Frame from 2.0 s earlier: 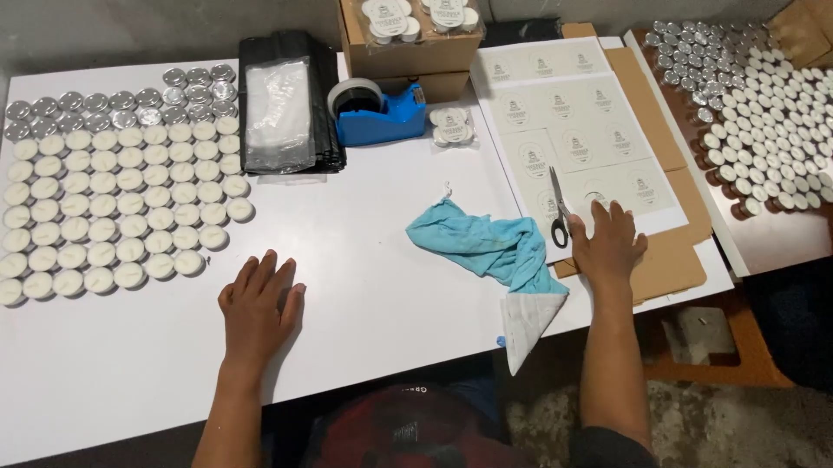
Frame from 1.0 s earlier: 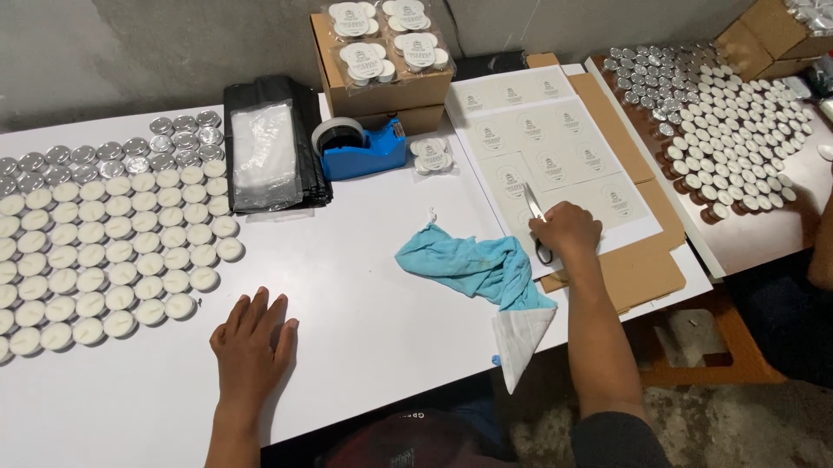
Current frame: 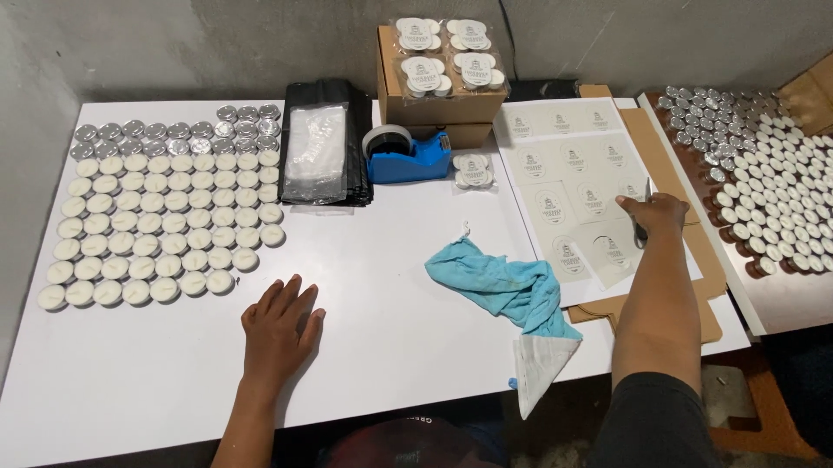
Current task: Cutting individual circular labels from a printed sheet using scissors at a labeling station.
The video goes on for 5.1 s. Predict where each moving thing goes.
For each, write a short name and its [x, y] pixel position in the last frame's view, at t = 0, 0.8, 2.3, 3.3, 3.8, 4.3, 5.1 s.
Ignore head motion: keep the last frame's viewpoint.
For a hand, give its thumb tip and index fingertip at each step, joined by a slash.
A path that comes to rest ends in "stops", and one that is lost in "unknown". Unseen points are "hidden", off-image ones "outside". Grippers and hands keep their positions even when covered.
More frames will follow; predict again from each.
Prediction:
black-handled scissors: [646, 208] [515, 178] [368, 265] [463, 229] [479, 202] [480, 210] [437, 218]
L-shaped printed label sheet: [582, 174] [580, 177] [449, 253] [361, 249] [340, 234] [344, 214] [311, 180]
left hand: [318, 309]/[314, 291] [320, 308]/[315, 290] [338, 234]/[372, 238] [295, 251]/[288, 245] [257, 244]/[256, 240] [288, 223]/[287, 210] [306, 217]/[304, 210]
right hand: [620, 200]/[655, 196] [503, 183]/[524, 173] [396, 262]/[391, 260] [459, 208]/[454, 222] [461, 195]/[449, 198] [425, 203]/[439, 224] [440, 234]/[431, 211]

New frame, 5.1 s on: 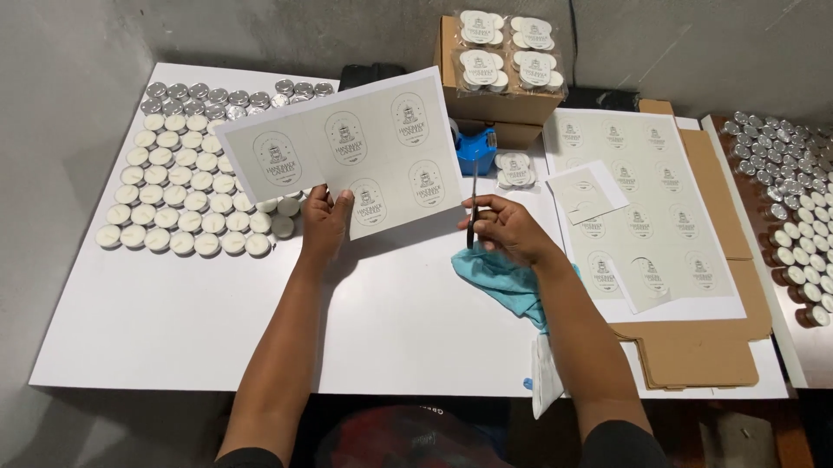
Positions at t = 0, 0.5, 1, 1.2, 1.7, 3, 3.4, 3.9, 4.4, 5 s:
black-handled scissors: [472, 213] [452, 281] [433, 318] [441, 300] [436, 276] stops
L-shaped printed label sheet: [354, 160] [376, 170] [376, 174] [374, 176] [377, 177] [392, 177] stops
left hand: [343, 197]/[342, 190] [361, 202]/[360, 191] [363, 205]/[361, 192] [363, 203]/[362, 191] [364, 208]/[363, 197] [376, 209]/[375, 198] stops
right hand: [473, 230]/[467, 206] [444, 300]/[442, 279] [432, 335]/[419, 324] [439, 321]/[433, 306] [430, 293]/[422, 281] stops

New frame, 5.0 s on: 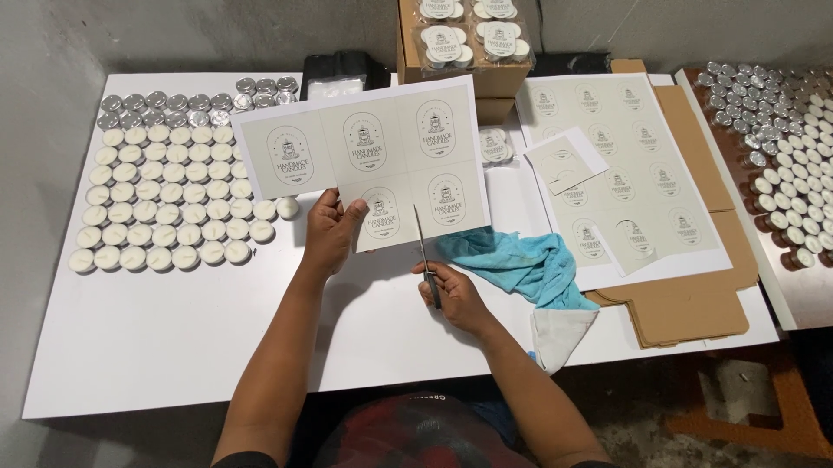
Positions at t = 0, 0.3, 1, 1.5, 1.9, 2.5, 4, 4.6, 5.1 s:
black-handled scissors: [426, 264] [425, 263] [427, 264] [436, 260] [436, 261] [433, 259] [442, 262] stops
L-shaped printed label sheet: [370, 164] [369, 163] [374, 165] [381, 169] [383, 170] [381, 170] [394, 179] stops
left hand: [353, 205]/[352, 195] [356, 202]/[355, 192] [362, 204]/[361, 194] [365, 212]/[364, 204] [367, 210]/[367, 203] [369, 208]/[368, 199] [388, 212]/[388, 209] stops
right hand: [420, 285]/[414, 273] [420, 285]/[415, 271] [418, 286]/[415, 268] [427, 281]/[419, 261] [424, 281]/[419, 264] [419, 281]/[417, 264] [426, 277]/[432, 261] stops

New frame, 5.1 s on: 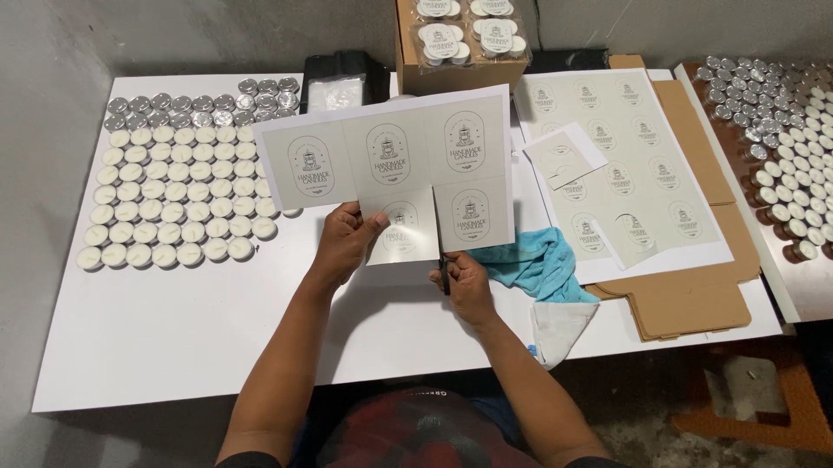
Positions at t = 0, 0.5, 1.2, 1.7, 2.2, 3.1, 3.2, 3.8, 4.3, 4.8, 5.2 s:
black-handled scissors: [441, 257] [435, 258] [458, 214] [485, 202] [495, 216] [427, 247] [425, 246] [440, 250] stops
L-shaped printed label sheet: [391, 175] [379, 168] [375, 165] [387, 232] [373, 193] [358, 162] [366, 165] [381, 175] stops
left hand: [389, 210]/[389, 204] [360, 212]/[358, 199] [387, 230]/[378, 224] [343, 211]/[353, 201] [340, 201]/[330, 185] [315, 175]/[310, 167] [323, 179]/[317, 171] [351, 184]/[347, 172] [359, 186]/[353, 176] stops
right hand: [426, 272]/[433, 258] [433, 289]/[423, 266] [421, 228]/[441, 205] [460, 226]/[471, 191] [454, 248]/[469, 212] [427, 270]/[423, 246] [426, 267]/[421, 244] [426, 254]/[417, 235] stops

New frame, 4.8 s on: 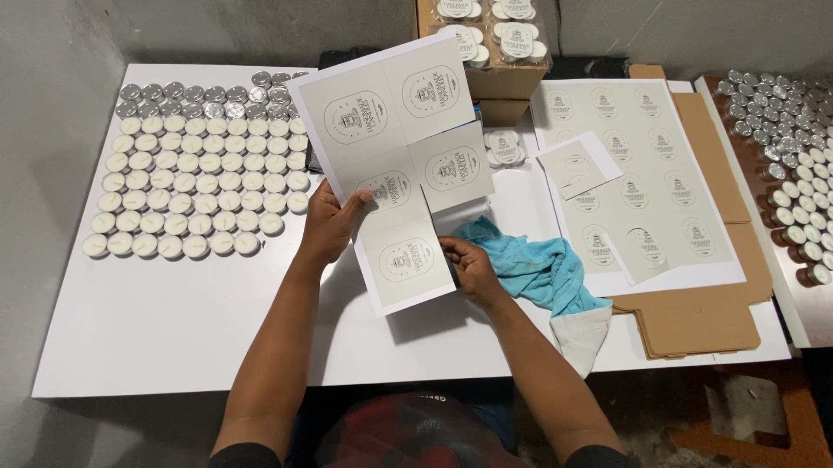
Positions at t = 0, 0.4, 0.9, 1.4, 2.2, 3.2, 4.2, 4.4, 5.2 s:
L-shaped printed label sheet: [394, 177] [393, 176] [392, 174] [392, 175] [410, 183] [405, 182] [422, 195] stops
left hand: [372, 188]/[366, 178] [371, 188]/[365, 179] [370, 188]/[365, 177] [369, 190]/[365, 180] [386, 198]/[384, 187] [383, 197]/[382, 185] [399, 212]/[401, 197] stops
right hand: [436, 258]/[429, 239] [433, 258]/[429, 237] [434, 259]/[429, 238] [432, 260]/[429, 238] [441, 253]/[435, 235] [438, 255]/[434, 234] [445, 253]/[449, 244] [445, 250]/[449, 249] [448, 253]/[452, 255]

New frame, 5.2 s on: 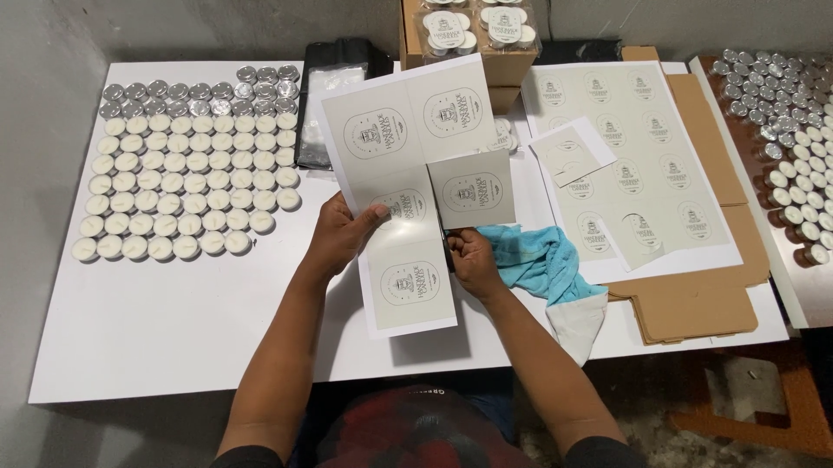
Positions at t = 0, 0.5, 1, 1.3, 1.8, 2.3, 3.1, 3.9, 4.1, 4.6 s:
black-handled scissors: [448, 247] [447, 246] [447, 244] [441, 227] [444, 222] [469, 205] [473, 225] stops
L-shaped printed label sheet: [407, 189] [408, 188] [409, 189] [399, 190] [348, 181] [335, 185] [368, 236] [594, 153] [617, 166] [617, 166]
left hand: [388, 207]/[388, 191] [389, 206]/[389, 190] [390, 205]/[389, 190] [382, 205]/[381, 190] [332, 196]/[330, 179] [320, 197]/[315, 178] [356, 251]/[360, 233] [361, 239]/[364, 230] [362, 238]/[365, 230] [390, 234]/[391, 232]
right hand: [442, 245]/[446, 248] [442, 247]/[439, 240] [444, 247]/[439, 228] [437, 249]/[437, 237] [428, 252]/[433, 227] [481, 232]/[486, 206] [427, 198]/[426, 177] [677, 181]/[692, 173] [698, 194]/[709, 183] [688, 193]/[703, 181]

